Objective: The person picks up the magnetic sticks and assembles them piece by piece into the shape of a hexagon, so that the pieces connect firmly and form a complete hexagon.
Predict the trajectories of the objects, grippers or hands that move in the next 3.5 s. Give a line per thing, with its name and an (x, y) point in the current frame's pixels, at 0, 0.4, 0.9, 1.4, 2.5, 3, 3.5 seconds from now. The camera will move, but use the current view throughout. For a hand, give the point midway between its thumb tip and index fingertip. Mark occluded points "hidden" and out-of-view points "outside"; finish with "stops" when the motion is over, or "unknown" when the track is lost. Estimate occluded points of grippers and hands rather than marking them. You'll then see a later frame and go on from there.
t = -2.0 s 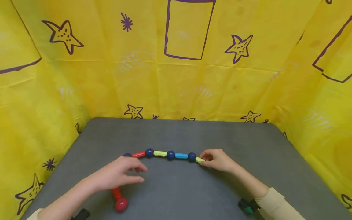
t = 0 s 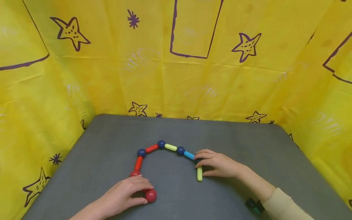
lime green magnetic stick: (200, 174) (186, 178) (171, 187) (170, 187) (190, 180) (199, 172) (201, 170)
chain of colored magnetic sticks and balls: (161, 144) (161, 145) (161, 145) (161, 145) (167, 146) (173, 146) (173, 143)
left hand: (149, 198) (150, 198) (152, 197) (155, 193) (153, 156) (160, 158) (162, 155)
right hand: (197, 174) (184, 180) (170, 190) (168, 190) (188, 159) (194, 152) (195, 152)

